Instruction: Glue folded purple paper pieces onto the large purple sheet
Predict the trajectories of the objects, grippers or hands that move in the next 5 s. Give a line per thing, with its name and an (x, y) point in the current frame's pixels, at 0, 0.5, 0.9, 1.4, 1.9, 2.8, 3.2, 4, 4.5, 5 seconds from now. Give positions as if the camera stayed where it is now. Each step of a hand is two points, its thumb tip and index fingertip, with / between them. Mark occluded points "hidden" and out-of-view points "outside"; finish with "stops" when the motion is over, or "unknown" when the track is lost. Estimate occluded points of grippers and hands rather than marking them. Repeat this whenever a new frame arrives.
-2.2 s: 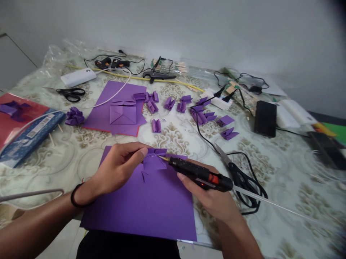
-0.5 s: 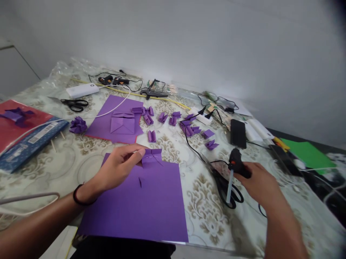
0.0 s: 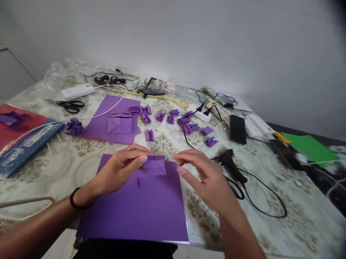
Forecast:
folded purple paper piece: (154, 165) (155, 171) (158, 173) (156, 173) (156, 173) (155, 170) (156, 167) (146, 167) (146, 166) (152, 162)
left hand: (146, 156)/(153, 164) (149, 160)/(159, 163) (151, 168)/(158, 164) (152, 171)/(158, 167) (152, 174)/(157, 172) (148, 172)/(152, 176) (149, 167)/(154, 158) (140, 157)/(142, 160) (139, 157)/(140, 158) (147, 162)/(146, 165)
right hand: (183, 165)/(177, 157) (159, 183)/(159, 163) (165, 179)/(163, 167) (165, 180)/(160, 171) (158, 172)/(158, 174) (160, 172)/(159, 175) (166, 172)/(160, 175) (155, 175)/(150, 177) (156, 173)/(151, 175) (159, 167)/(158, 163)

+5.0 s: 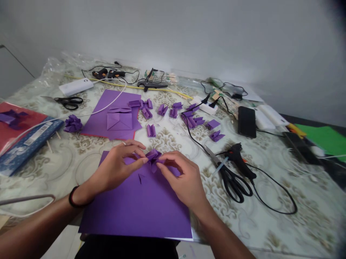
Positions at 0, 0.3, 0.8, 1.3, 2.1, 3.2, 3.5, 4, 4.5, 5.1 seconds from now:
folded purple paper piece: (153, 158) (154, 160) (152, 164) (150, 166) (150, 161) (150, 163) (150, 162) (151, 159) (176, 135) (176, 135)
small purple paper scrap: (140, 179) (140, 179) (140, 179) (140, 179) (140, 179) (140, 179) (140, 179) (140, 179) (140, 179) (132, 149)
left hand: (147, 158)/(146, 162) (149, 163)/(148, 160) (152, 166)/(146, 169) (152, 165)/(151, 169) (152, 165)/(148, 168) (153, 167)/(148, 170) (152, 163)/(148, 166) (151, 157)/(147, 160) (146, 165)/(144, 164) (128, 147)/(131, 151)
right hand: (160, 163)/(158, 160) (159, 161)/(164, 150) (156, 164)/(157, 165) (150, 169)/(156, 175) (153, 165)/(155, 172) (152, 164)/(154, 170) (154, 162)/(159, 170) (157, 158)/(163, 169) (181, 138)/(183, 133) (163, 158)/(159, 163)

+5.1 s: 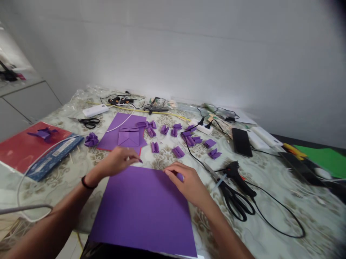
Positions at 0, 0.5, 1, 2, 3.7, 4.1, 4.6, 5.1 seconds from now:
black hot glue gun: (237, 177) (237, 177) (237, 177) (237, 177) (198, 157) (175, 162) (177, 161) (182, 175)
folded purple paper piece: (155, 147) (154, 146) (161, 126) (156, 164) (149, 169) (155, 170) (152, 170) (150, 168)
left hand: (137, 160)/(139, 163) (91, 121)/(91, 119) (144, 112)/(143, 108) (154, 163)/(156, 162) (150, 174)/(156, 170) (146, 171)/(155, 174) (148, 175)/(153, 170) (147, 167)/(151, 168)
right hand: (166, 170)/(163, 175) (155, 145)/(156, 145) (157, 124)/(157, 123) (192, 165)/(189, 168) (187, 158)/(185, 162) (166, 163)/(163, 166) (169, 161)/(166, 163) (170, 179)/(171, 173)

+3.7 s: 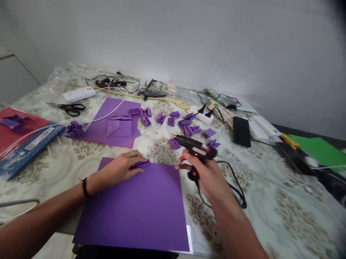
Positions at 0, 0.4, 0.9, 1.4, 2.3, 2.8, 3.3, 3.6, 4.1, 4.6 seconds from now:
black hot glue gun: (197, 150) (171, 154) (173, 154) (178, 169) (190, 168) (179, 173) (173, 176) (174, 175) (177, 175) (180, 174)
folded purple paper piece: (141, 163) (148, 164) (144, 165) (142, 163) (141, 162) (143, 165) (143, 169) (143, 168) (143, 167) (142, 165)
left hand: (143, 168)/(149, 163) (139, 165)/(148, 168) (141, 169)/(146, 164) (140, 160)/(144, 161) (143, 166)/(145, 163) (144, 172)/(151, 164) (144, 174)/(152, 166) (144, 174)/(151, 166) (143, 172)/(151, 165) (141, 169)/(149, 162)
right hand: (184, 152)/(182, 156) (161, 156)/(157, 159) (164, 155)/(161, 157) (165, 175)/(166, 167) (173, 173)/(173, 165) (166, 180)/(169, 172) (159, 180)/(164, 180) (160, 181)/(163, 174) (163, 178)/(166, 170) (165, 179)/(167, 175)

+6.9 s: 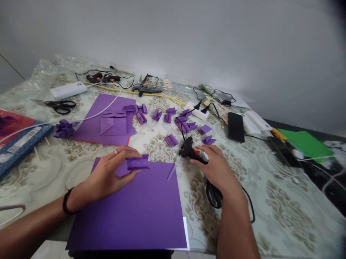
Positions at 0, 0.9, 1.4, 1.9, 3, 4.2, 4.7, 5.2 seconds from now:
folded purple paper piece: (138, 162) (142, 171) (141, 172) (147, 169) (142, 176) (140, 178) (146, 175) (145, 175)
left hand: (137, 167)/(140, 159) (141, 177)/(146, 164) (142, 179)/(148, 163) (136, 168)/(136, 166) (143, 176)/(146, 175) (144, 177)/(145, 182) (142, 175)/(142, 177) (140, 173)/(144, 177)
right hand: (191, 153)/(194, 148) (149, 182)/(152, 175) (152, 176)/(151, 177) (156, 170)/(155, 173) (150, 175)/(149, 178) (150, 174)/(148, 177) (151, 176)/(149, 178) (148, 175)/(149, 180)

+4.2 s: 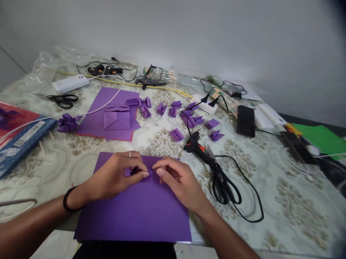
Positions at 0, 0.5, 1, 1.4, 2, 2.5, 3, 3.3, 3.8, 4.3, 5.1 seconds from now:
folded purple paper piece: (145, 173) (150, 170) (150, 170) (153, 167) (149, 170) (151, 174) (148, 166) (148, 164) (148, 158) (151, 169) (151, 174)
left hand: (149, 172)/(149, 177) (147, 170)/(147, 172) (144, 168)/(148, 172) (144, 165)/(150, 166) (146, 168)/(154, 166) (146, 168)/(151, 168) (150, 173)/(153, 161) (145, 164)/(144, 162) (140, 158)/(143, 158) (145, 166)/(148, 168) (147, 170)/(151, 172)
right hand: (155, 169)/(153, 172) (155, 171)/(154, 173) (153, 170)/(153, 175) (158, 168)/(155, 169) (154, 172)/(150, 174) (150, 184)/(149, 172) (150, 178)/(154, 170) (151, 178)/(152, 167) (154, 174)/(149, 164) (158, 170)/(156, 167) (160, 167)/(157, 171)

